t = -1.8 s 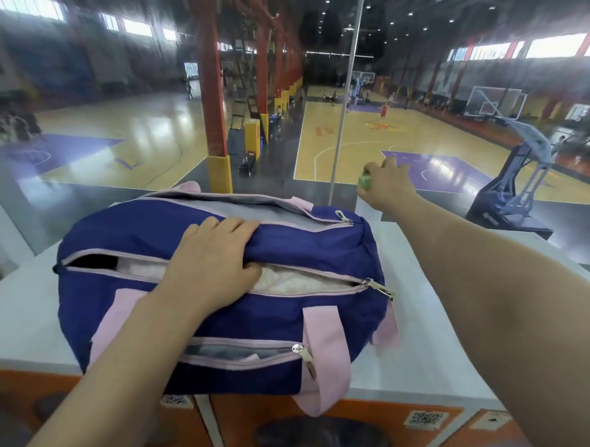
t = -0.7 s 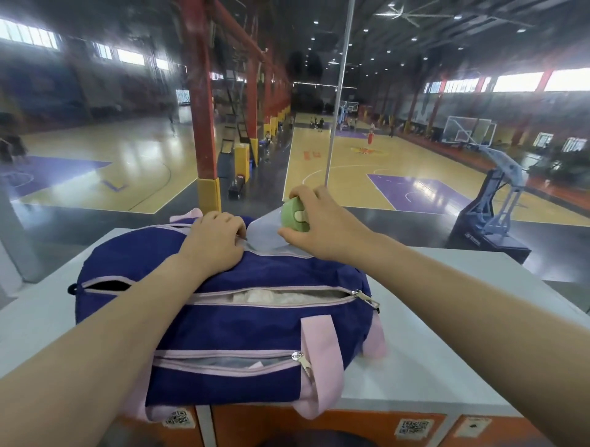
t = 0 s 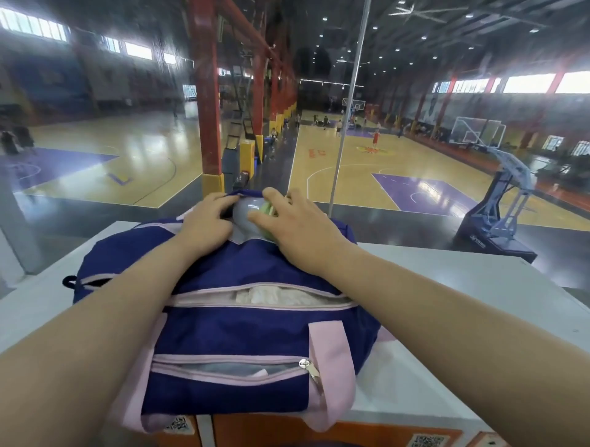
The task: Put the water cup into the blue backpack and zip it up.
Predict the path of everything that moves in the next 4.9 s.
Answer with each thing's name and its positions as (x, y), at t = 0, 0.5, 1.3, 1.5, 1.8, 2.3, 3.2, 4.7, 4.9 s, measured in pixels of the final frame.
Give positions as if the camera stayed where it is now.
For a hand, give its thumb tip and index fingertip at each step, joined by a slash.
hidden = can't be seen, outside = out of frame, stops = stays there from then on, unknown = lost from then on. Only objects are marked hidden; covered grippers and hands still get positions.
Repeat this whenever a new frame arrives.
blue bag with pink straps: (226, 306) (232, 300) (234, 290) (233, 290) (233, 290) (231, 291) (219, 292) (229, 294) (228, 294)
translucent water cup with green lid: (255, 217) (259, 212) (258, 221) (267, 218) (274, 220) (280, 222) stops
left hand: (227, 229)/(241, 202) (236, 216)/(246, 186) (231, 217)/(248, 181) (237, 217)/(255, 184) (234, 201)/(244, 189) (266, 202)/(268, 194) (339, 245)/(338, 238) (271, 223)/(274, 221) (269, 221)/(270, 219)
right hand: (278, 232)/(257, 215) (249, 227)/(266, 209) (259, 235)/(246, 211) (262, 232)/(271, 210) (273, 228)/(277, 187) (333, 217)/(333, 229) (341, 241)/(341, 231) (300, 225)/(304, 229) (299, 223)/(303, 228)

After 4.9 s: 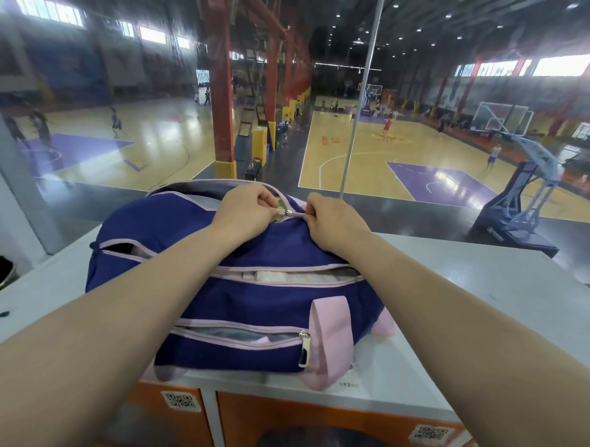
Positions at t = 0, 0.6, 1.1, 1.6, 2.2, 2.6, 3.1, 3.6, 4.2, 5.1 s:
blue bag with pink straps: (235, 279) (256, 279) (257, 281) (246, 278) (248, 283) (249, 282) (251, 284) (249, 283) stops
left hand: (277, 207)/(278, 206) (194, 189)/(196, 188) (139, 201)/(162, 205) (377, 255)/(372, 257) (370, 296)/(367, 290) (320, 281)/(324, 257) (334, 231)/(335, 189) (342, 275)/(337, 266) (338, 278)/(336, 277) (314, 271)/(311, 271)
right hand: (308, 211)/(311, 215) (341, 215)/(343, 220) (348, 225)/(340, 219) (392, 278)/(393, 283) (374, 296)/(377, 291) (337, 281)/(353, 259) (367, 263)/(369, 265) (369, 264)/(355, 259) (347, 277)/(357, 279) (358, 265)/(364, 266)

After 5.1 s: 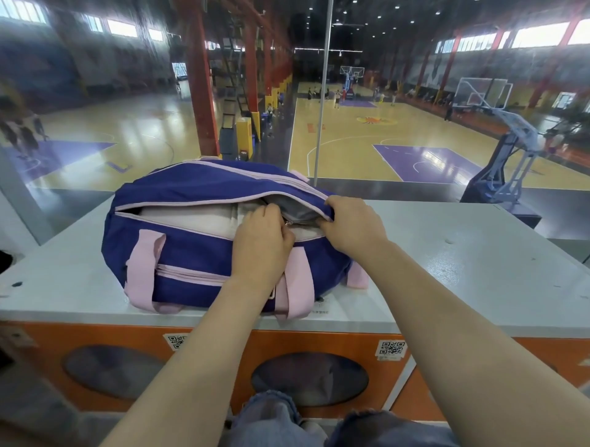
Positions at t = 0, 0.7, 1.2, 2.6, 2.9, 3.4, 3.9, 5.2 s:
blue bag with pink straps: (226, 236) (239, 237) (235, 242) (231, 240) (232, 239) (238, 240) (238, 243) (234, 245)
left hand: (284, 222)/(281, 222) (126, 219)/(120, 226) (183, 223)/(179, 223) (290, 238)/(297, 250) (224, 226)/(225, 236) (87, 244)/(96, 257) (119, 241)/(112, 237) (258, 276)/(253, 270)
right hand: (322, 215)/(327, 216) (340, 216)/(341, 206) (332, 205)/(338, 214) (334, 236)/(337, 236) (340, 232)/(347, 236) (347, 235)/(353, 238) (345, 228)/(366, 221) (272, 294)/(270, 265)

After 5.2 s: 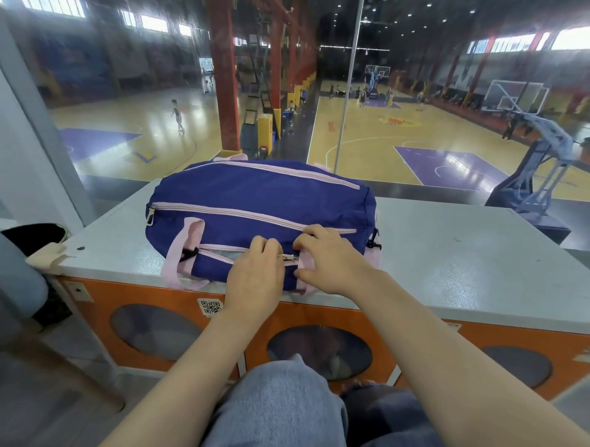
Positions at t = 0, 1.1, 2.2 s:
blue bag with pink straps: (263, 225) (272, 220) (359, 232)
left hand: (282, 253)/(277, 248) (208, 251)/(206, 253) (300, 283)/(289, 248)
right hand: (293, 269)/(292, 245) (317, 244)/(319, 243) (431, 309)/(427, 266)

